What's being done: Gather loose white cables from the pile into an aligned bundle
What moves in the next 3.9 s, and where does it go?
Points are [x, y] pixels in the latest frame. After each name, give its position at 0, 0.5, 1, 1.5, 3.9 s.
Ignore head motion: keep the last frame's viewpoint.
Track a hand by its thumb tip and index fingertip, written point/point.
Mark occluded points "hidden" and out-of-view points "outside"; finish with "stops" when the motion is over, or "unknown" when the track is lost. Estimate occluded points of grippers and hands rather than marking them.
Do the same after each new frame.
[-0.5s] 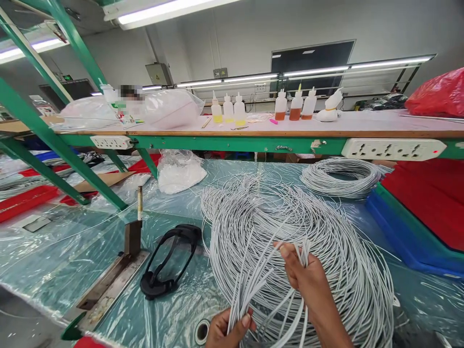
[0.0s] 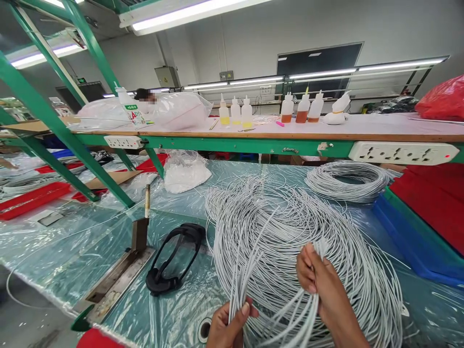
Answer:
bundle of white cables: [268, 314] [261, 295] [267, 298] [265, 305] [278, 322]
left hand: [250, 303]/[253, 308] [263, 304]/[270, 305] [270, 309]/[270, 308] [263, 303]/[266, 305] [251, 302]/[257, 312]
right hand: [301, 246]/[306, 269] [269, 279]/[264, 277] [275, 267]/[271, 266] [290, 259]/[285, 280] [317, 244]/[321, 269]

